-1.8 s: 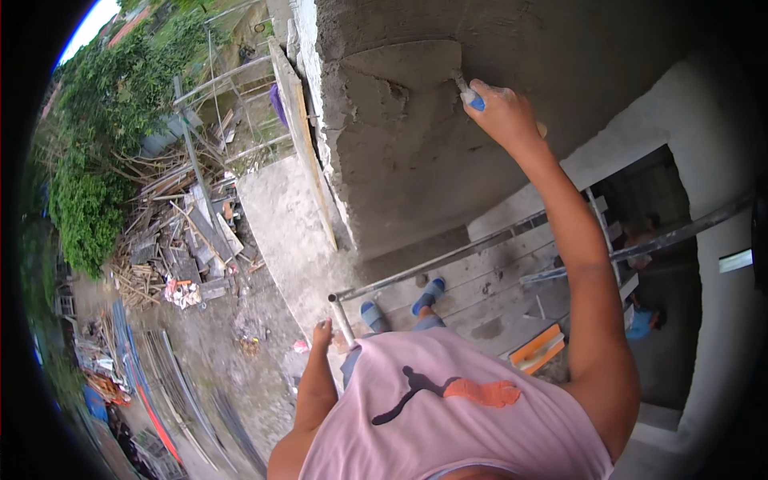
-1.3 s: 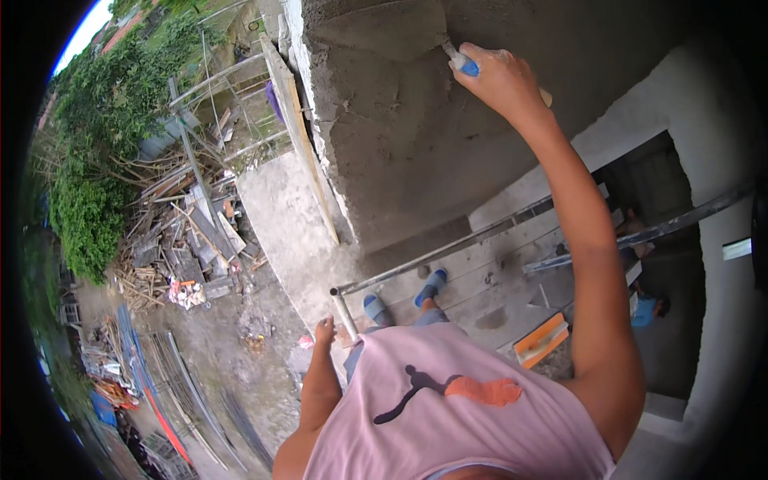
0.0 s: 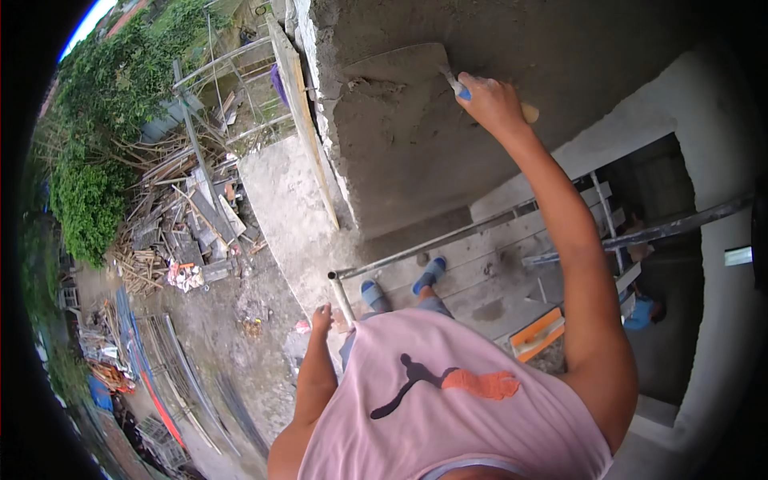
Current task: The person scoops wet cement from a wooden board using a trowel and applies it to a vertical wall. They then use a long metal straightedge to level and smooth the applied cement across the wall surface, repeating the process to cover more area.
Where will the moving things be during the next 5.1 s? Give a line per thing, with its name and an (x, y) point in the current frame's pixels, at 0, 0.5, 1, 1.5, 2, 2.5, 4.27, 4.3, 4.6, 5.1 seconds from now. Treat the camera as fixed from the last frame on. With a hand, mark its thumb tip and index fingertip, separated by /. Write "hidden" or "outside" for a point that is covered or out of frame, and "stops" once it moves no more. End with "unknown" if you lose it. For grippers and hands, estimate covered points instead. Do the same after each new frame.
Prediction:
pointed trowel with blue-collared wooden handle: (427, 68) (432, 66) (417, 220) (426, 187) (442, 96) (422, 119) (390, 99) (389, 96) (387, 111) (388, 109)
left hand: (330, 302)/(327, 306) (329, 301)/(327, 304) (329, 305)/(328, 309) (333, 298)/(331, 300) (370, 324)/(370, 328) (395, 325)/(393, 329) (400, 322)/(399, 326) (400, 321)/(399, 326) (404, 325)/(404, 329) (406, 327)/(405, 331)
right hand: (463, 93)/(465, 79) (470, 89)/(473, 80) (427, 240)/(436, 232) (445, 217)/(447, 204) (473, 136)/(467, 117) (456, 147)/(445, 128) (426, 139)/(415, 116) (425, 136)/(414, 113) (425, 142)/(414, 123) (425, 142)/(413, 121)

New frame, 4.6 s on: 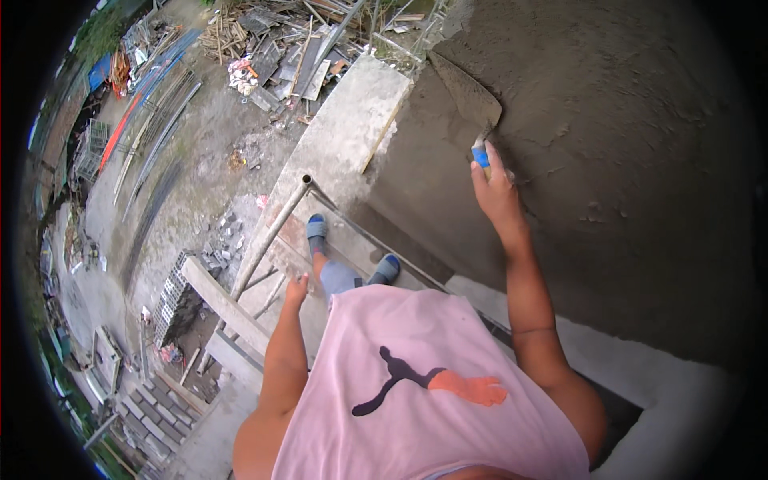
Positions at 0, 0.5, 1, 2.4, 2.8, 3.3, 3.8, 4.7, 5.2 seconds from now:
pointed trowel with blue-collared wooden handle: (480, 112) (482, 110) (456, 160) (447, 243) (449, 230) (423, 155) (423, 157) (419, 149) (426, 159)
left hand: (306, 274)/(303, 277) (306, 277)/(302, 279) (304, 275)/(301, 277) (294, 259)/(291, 262) (301, 209)/(297, 212) (268, 159)/(265, 157) (281, 142)/(281, 139) stops
right hand: (477, 165)/(488, 145) (477, 164)/(489, 142) (464, 198)/(471, 179) (443, 265)/(452, 261) (432, 253)/(442, 255) (407, 165)/(408, 170) (405, 161)/(402, 165) (396, 150)/(392, 152) (404, 159)/(401, 161)

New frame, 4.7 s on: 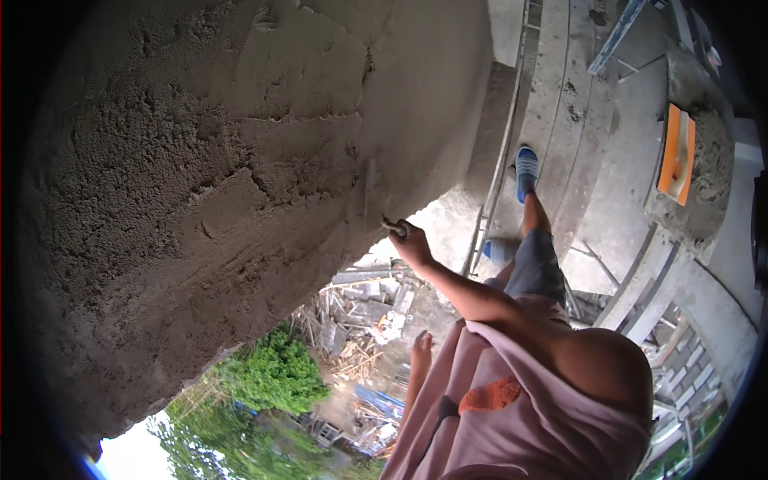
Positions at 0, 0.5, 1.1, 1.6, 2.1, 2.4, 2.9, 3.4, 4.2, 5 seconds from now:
pointed trowel with blue-collared wooden handle: (377, 206) (384, 194) (362, 199) (393, 162) (394, 145) (349, 132) (364, 127) (388, 79) outside outside
left hand: (429, 335)/(427, 332) (430, 336)/(428, 333) (432, 334)/(428, 331) (429, 331)/(427, 327) (427, 332)/(424, 327) (422, 332)/(420, 329) (420, 328)/(419, 326) (431, 323)/(427, 319) (443, 308)/(440, 306) (453, 276)/(450, 275)
right hand: (389, 233)/(394, 233) (395, 220)/(399, 220) (382, 215)/(388, 215) (395, 193)/(399, 195) (400, 170)/(403, 175) (377, 157)/(383, 154) (389, 152)/(395, 154) (404, 107)/(405, 110) (431, 12)/(432, 18) outside

